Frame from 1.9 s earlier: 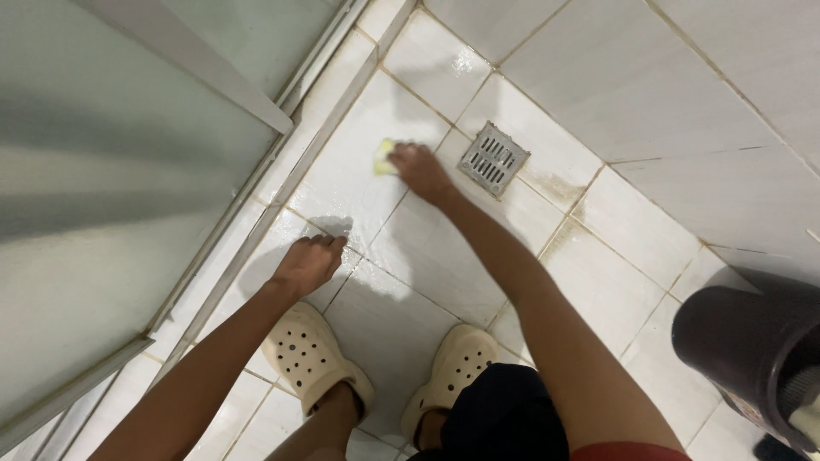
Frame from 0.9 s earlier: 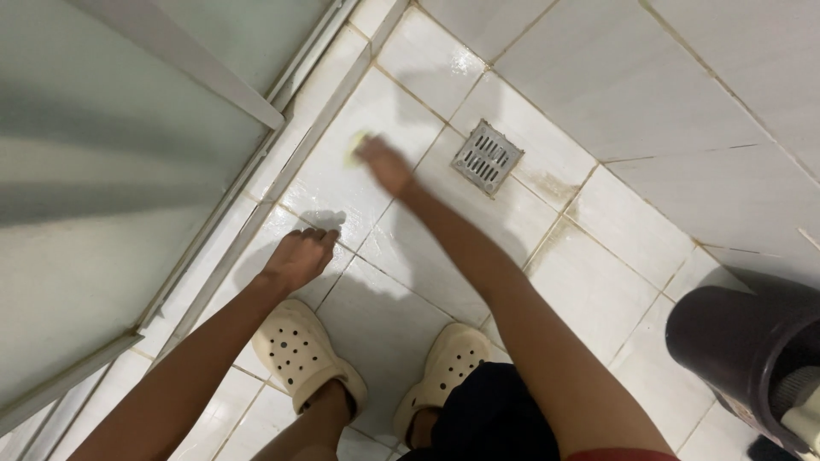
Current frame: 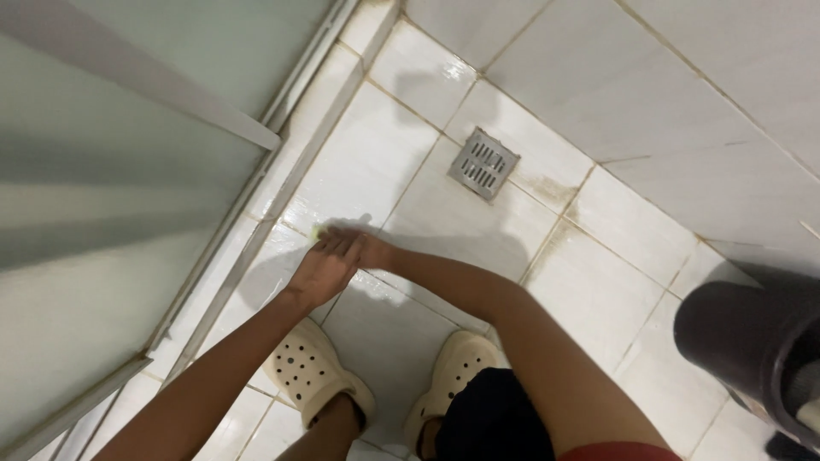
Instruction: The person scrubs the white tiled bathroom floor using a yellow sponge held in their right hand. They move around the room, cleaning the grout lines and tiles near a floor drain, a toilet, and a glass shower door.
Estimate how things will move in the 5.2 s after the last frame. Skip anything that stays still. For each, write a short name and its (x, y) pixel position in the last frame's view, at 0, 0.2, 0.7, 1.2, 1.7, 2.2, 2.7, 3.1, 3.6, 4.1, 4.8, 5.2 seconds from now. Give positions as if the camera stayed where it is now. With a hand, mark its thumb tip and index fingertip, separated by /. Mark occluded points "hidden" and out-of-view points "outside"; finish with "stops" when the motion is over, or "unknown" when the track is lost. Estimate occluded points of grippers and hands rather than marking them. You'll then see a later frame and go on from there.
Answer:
yellow sponge: (319, 234) (314, 174) (411, 197) (311, 227) (423, 158) (368, 248) (319, 170) (415, 174) (390, 156) (362, 136) (381, 282) (395, 165)
left hand: (354, 261)/(359, 241) (340, 263)/(350, 240) (338, 265)/(347, 246) (342, 265)/(349, 247) (344, 267)/(352, 248) (348, 265)/(356, 246) (331, 276)/(339, 258) (337, 267)/(346, 249) (339, 270)/(345, 251) (334, 272)/(346, 252) (364, 275)/(375, 259) (354, 280)/(365, 264)
right hand: (342, 237)/(328, 234) (327, 188)/(313, 177) (418, 203)/(419, 190) (330, 222)/(323, 224) (422, 163)/(425, 154) (378, 261)/(374, 256) (336, 184)/(324, 174) (416, 189)/(414, 173) (337, 281)/(325, 271) (368, 150)/(357, 137) (382, 289)/(378, 274) (400, 175)/(398, 162)

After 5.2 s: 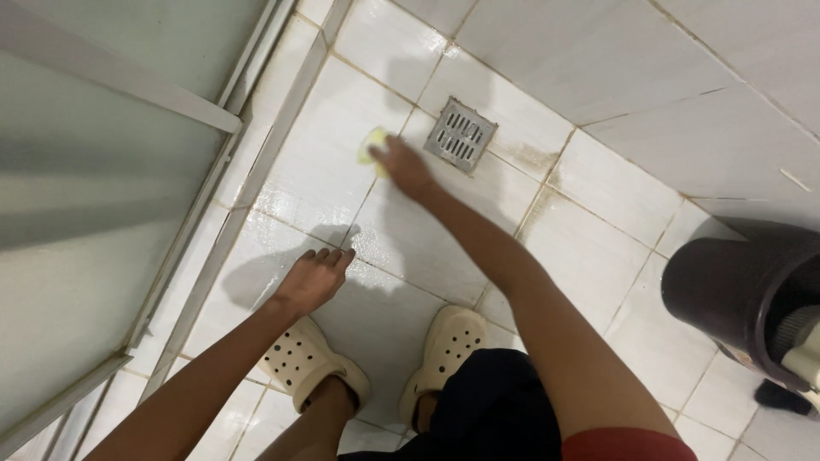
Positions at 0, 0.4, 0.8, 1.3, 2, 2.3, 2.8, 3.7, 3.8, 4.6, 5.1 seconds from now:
yellow sponge: (375, 149) (441, 197) (357, 264) (353, 93) (327, 211) (319, 101) (401, 39) (334, 137) (339, 107) (535, 129) (384, 37)
left hand: (341, 270)/(351, 253) (340, 264)/(351, 247) (339, 265)/(350, 249) (334, 267)/(342, 249) (337, 260)/(344, 245) (335, 262)/(344, 245) (335, 253)/(347, 238) (371, 239)/(381, 224) (375, 236)/(385, 221) (373, 232)/(382, 220) (369, 234)/(378, 222)
right hand: (382, 159)/(379, 145) (442, 213)/(440, 195) (363, 270)/(352, 263) (360, 111)/(354, 101) (334, 220)/(329, 212) (333, 118)/(328, 112) (410, 57)/(406, 50) (343, 149)/(344, 145) (350, 118)/(351, 116) (535, 148)/(533, 133) (387, 51)/(389, 45)

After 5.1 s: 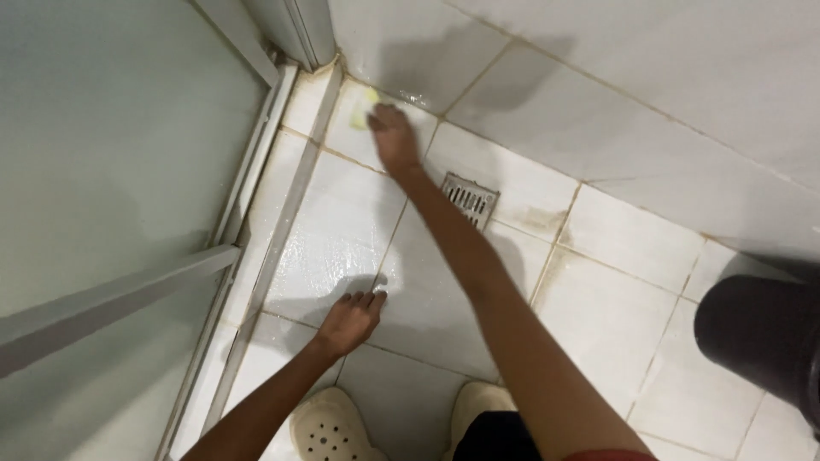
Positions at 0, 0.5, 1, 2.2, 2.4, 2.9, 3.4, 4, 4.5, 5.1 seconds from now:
yellow sponge: (366, 109) (399, 119) (551, 201) (399, 158) (379, 100) (318, 270) (391, 197) (318, 304) (413, 222) (349, 279)
left hand: (374, 309)/(382, 295) (375, 309)/(384, 295) (375, 315)/(384, 303) (364, 314)/(372, 300) (356, 318)/(363, 303) (353, 323)/(361, 307) (342, 340)/(353, 324) (330, 379)/(338, 355) (324, 391)/(333, 368) (354, 356)/(365, 343)
right hand: (370, 122)/(372, 115) (400, 124)/(406, 120) (546, 223)/(548, 201) (406, 175)/(403, 163) (380, 118)/(380, 112) (328, 276)/(324, 270) (404, 216)/(396, 207) (333, 308)/(324, 306) (424, 232)/(415, 220) (359, 291)/(354, 278)

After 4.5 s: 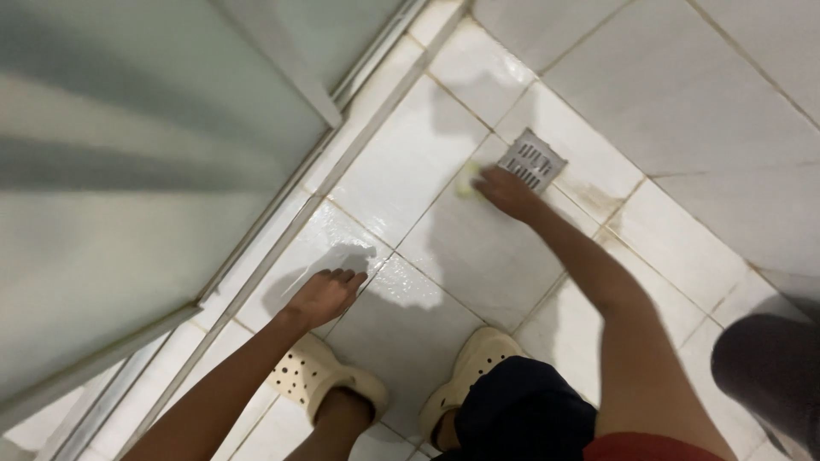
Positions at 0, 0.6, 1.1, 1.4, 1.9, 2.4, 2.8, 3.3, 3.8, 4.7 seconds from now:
yellow sponge: (470, 179) (394, 215) (490, 251) (474, 287) (496, 223) (523, 265) (526, 194) (472, 308) (544, 238) (526, 254)
left hand: (352, 293)/(365, 276) (383, 278)/(396, 270) (449, 295)/(455, 293) (431, 301)/(435, 298) (380, 278)/(378, 279) (374, 307)/(373, 307) (370, 298)/(374, 297) (386, 304)/(390, 303) (382, 305)/(387, 303) (363, 308)/(365, 305)
right hand: (477, 192)/(472, 178) (400, 228)/(398, 216) (480, 264)/(478, 253) (474, 292)/(474, 283) (496, 236)/(492, 233) (520, 278)/(521, 271) (523, 206)/(529, 193) (475, 319)/(479, 305) (532, 251)/(537, 238) (520, 266)/(524, 253)

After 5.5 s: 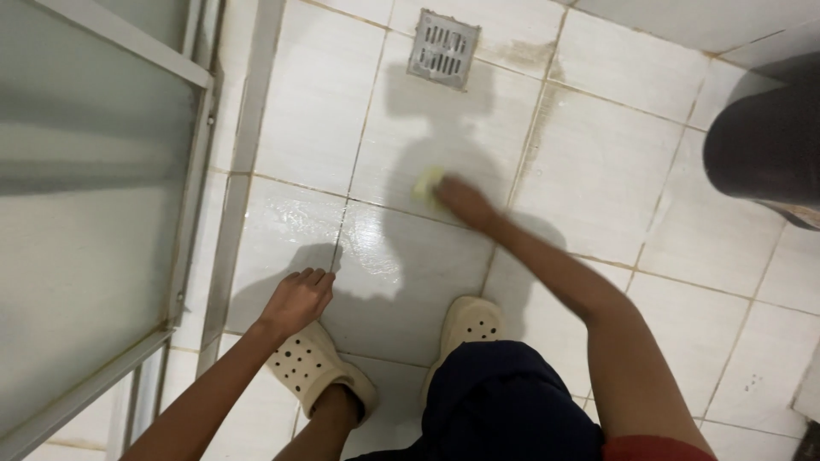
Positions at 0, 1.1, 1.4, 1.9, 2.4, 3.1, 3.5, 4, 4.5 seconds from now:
yellow sponge: (430, 187) (386, 121) (314, 158) (383, 199) (284, 168) (346, 143) (279, 194) (389, 159) (302, 114)
right hand: (441, 199)/(431, 186) (391, 134)/(383, 121) (329, 165)/(314, 159) (388, 201)/(384, 188) (301, 178)/(282, 172) (341, 150)/(355, 131) (280, 203)/(288, 189) (399, 163)/(394, 150) (324, 128)/(303, 116)

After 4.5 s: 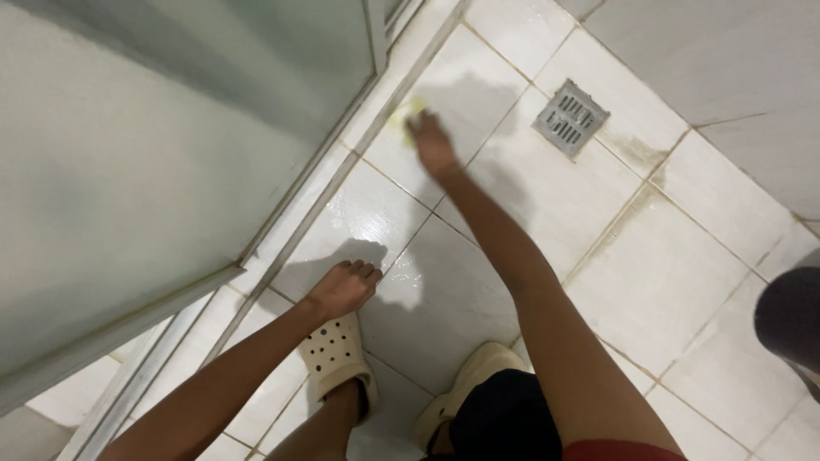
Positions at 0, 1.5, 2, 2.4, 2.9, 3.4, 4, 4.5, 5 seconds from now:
yellow sponge: (410, 122) (512, 146) (396, 129) (422, 269) (441, 144) (368, 226) (394, 290) (379, 268) (365, 246)
left hand: (370, 284)/(372, 279) (364, 282)/(363, 281) (360, 285)/(358, 284) (370, 299)/(368, 297) (384, 339)/(380, 333) (386, 324)/(381, 322) (374, 285)/(367, 287) (382, 290)/(382, 287) (358, 371)/(354, 362)
right hand: (423, 142)/(409, 124) (511, 154)/(518, 141) (409, 149)/(397, 135) (438, 272)/(430, 264) (448, 154)/(437, 146) (375, 237)/(372, 225) (412, 313)/(396, 291) (387, 302)/(387, 295) (379, 248)/(368, 244)

